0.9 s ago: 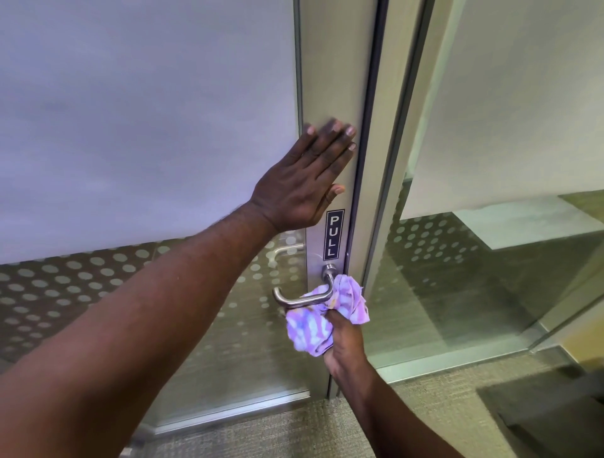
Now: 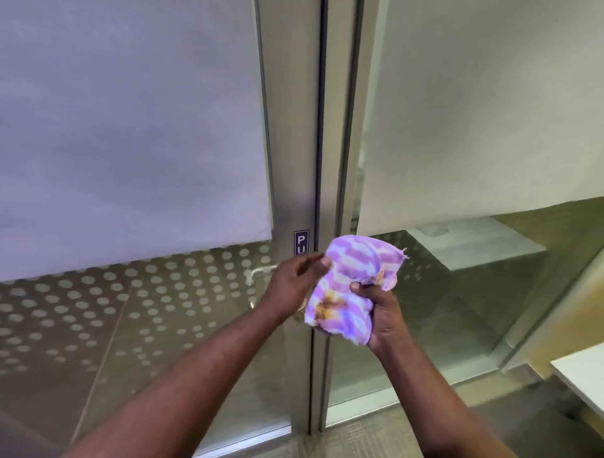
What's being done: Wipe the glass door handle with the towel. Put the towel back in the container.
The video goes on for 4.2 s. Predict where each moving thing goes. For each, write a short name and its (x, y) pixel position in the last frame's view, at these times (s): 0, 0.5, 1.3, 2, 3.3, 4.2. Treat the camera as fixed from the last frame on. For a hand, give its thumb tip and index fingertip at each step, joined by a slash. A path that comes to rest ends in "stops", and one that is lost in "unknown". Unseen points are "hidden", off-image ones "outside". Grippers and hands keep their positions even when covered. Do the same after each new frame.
purple and white striped towel: (353, 286) (375, 297) (493, 324) outside outside outside
left hand: (329, 259)/(333, 263) (361, 300)/(358, 286) (432, 275)/(441, 287) outside outside outside
right hand: (347, 290)/(337, 271) (375, 307)/(368, 282) (528, 328)/(547, 326) outside outside outside

